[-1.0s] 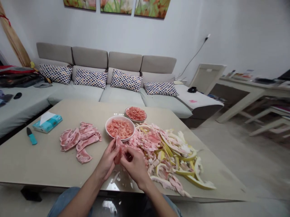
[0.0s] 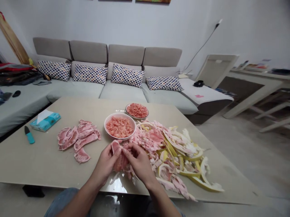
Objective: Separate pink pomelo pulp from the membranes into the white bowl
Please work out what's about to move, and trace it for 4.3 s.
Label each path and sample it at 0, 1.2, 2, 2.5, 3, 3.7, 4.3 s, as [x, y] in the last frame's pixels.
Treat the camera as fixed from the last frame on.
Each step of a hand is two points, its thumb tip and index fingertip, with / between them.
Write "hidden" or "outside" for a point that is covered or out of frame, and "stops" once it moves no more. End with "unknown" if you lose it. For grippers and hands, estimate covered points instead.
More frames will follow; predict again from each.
pink pomelo segment: [119, 156] [115, 149] [120, 154] [116, 148] [118, 150] [123, 156] [123, 159]
left hand: [122, 148]/[122, 140] [114, 142]/[115, 137] [121, 150]/[122, 140] [116, 144]/[117, 138] [118, 148]/[118, 140] [124, 158]/[125, 145] [124, 151]/[127, 146]
right hand: [123, 149]/[123, 151] [124, 148]/[123, 151] [133, 144]/[132, 149] [125, 148]/[122, 146] [129, 146]/[129, 145] [142, 143]/[138, 142] [137, 145]/[134, 141]

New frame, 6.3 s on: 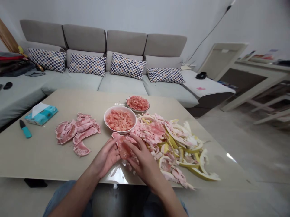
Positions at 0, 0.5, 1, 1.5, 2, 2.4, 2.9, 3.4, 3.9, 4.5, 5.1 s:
pink pomelo segment: [124, 148] [127, 146] [129, 149] [127, 148] [127, 147] [128, 148] [129, 151] [129, 150] [133, 151] [131, 157] [134, 157]
left hand: [119, 138]/[125, 136] [120, 139]/[121, 136] [119, 138]/[131, 144] [129, 147]/[126, 137] [130, 149]/[123, 137] [132, 151]/[124, 139] [129, 150]/[126, 139] [130, 148]/[126, 139] [131, 149]/[131, 140] [130, 146]/[132, 141] [133, 153]/[134, 142]
right hand: [131, 156]/[124, 141] [138, 145]/[130, 143] [143, 144]/[133, 142] [132, 151]/[131, 149] [131, 151]/[130, 153] [132, 153]/[131, 154] [133, 154]/[134, 157] [133, 151]/[133, 152] [138, 150]/[137, 151] [136, 149]/[133, 151] [135, 148]/[134, 152]

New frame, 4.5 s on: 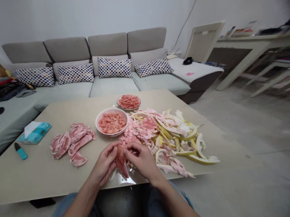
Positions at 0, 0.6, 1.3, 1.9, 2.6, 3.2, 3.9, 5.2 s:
pink pomelo segment: [121, 159] [123, 158] [120, 152] [116, 151] [114, 150] [118, 150] [120, 152] [109, 147]
left hand: [118, 148]/[121, 143] [122, 155]/[123, 143] [124, 154]/[120, 138] [119, 150]/[117, 138] [116, 147]/[115, 138] [121, 151]/[120, 139] [121, 154]/[122, 142] [111, 145]/[108, 135]
right hand: [124, 150]/[122, 152] [123, 149]/[123, 153] [122, 146]/[124, 151] [122, 147]/[124, 152] [123, 147]/[127, 153] [124, 150]/[119, 148] [129, 148]/[126, 149] [129, 156]/[129, 160]

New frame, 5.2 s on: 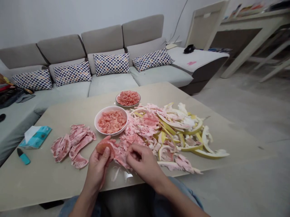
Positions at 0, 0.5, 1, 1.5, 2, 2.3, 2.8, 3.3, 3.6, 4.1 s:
pink pomelo segment: [108, 148] [112, 150] [110, 149] [111, 151] [111, 151] [109, 139] [107, 123] [94, 133] [94, 135] [99, 135]
left hand: [109, 147]/[107, 135] [114, 146]/[112, 138] [111, 147]/[112, 140] [112, 148]/[116, 142] [115, 148]/[118, 144] [112, 133]/[114, 133] [110, 122]/[112, 121] [94, 129]/[97, 129] [92, 131]/[96, 127] [98, 131]/[101, 130]
right hand: [130, 157]/[129, 161] [116, 167]/[119, 139] [125, 151]/[119, 149] [125, 148]/[125, 155] [122, 152]/[121, 149] [120, 136]/[121, 139] [120, 120]/[122, 125] [111, 143]/[114, 146] [109, 153]/[108, 154] [113, 139]/[109, 131]

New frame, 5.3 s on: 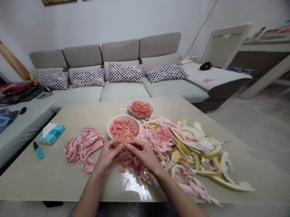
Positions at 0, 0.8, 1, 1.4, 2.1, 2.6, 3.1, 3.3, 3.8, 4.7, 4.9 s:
pink pomelo segment: [119, 145] [121, 145] [121, 144] [117, 143] [121, 146] [121, 146] [123, 148] [123, 148] [126, 151] [124, 150] [124, 149]
left hand: [124, 145]/[125, 143] [121, 143]/[121, 143] [121, 142]/[120, 143] [119, 141]/[118, 141] [127, 149]/[127, 145] [126, 149]/[126, 145] [127, 151]/[127, 146] [126, 151]/[128, 147] [128, 154]/[132, 149] [126, 153]/[130, 148] [126, 152]/[129, 148]
right hand: [127, 145]/[124, 144] [128, 145]/[125, 144] [128, 146]/[126, 144] [130, 140]/[129, 137] [130, 147]/[126, 144] [140, 154]/[142, 158] [134, 145]/[130, 146] [141, 146]/[142, 152] [136, 153]/[132, 153] [147, 154]/[145, 156] [145, 152]/[145, 154]

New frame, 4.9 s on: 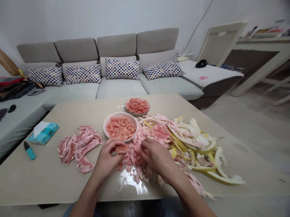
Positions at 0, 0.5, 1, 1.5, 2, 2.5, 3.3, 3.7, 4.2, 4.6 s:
pink pomelo segment: [121, 148] [120, 145] [121, 148] [119, 145] [119, 143] [121, 141] [121, 138] [116, 133] [119, 140] [120, 140]
left hand: [123, 151]/[126, 147] [125, 149]/[124, 145] [127, 152]/[126, 150] [122, 147]/[121, 142] [121, 145]/[121, 140] [122, 141]/[124, 141] [121, 138]/[122, 138] [115, 128]/[117, 129] [120, 140]/[120, 135] [121, 142]/[119, 139]
right hand: [143, 150]/[142, 153] [132, 147]/[128, 141] [127, 147]/[126, 148] [133, 140]/[131, 144] [135, 135]/[133, 137] [126, 139]/[125, 137] [127, 132]/[125, 135] [131, 128]/[128, 126] [122, 144]/[122, 136] [123, 144]/[122, 140]

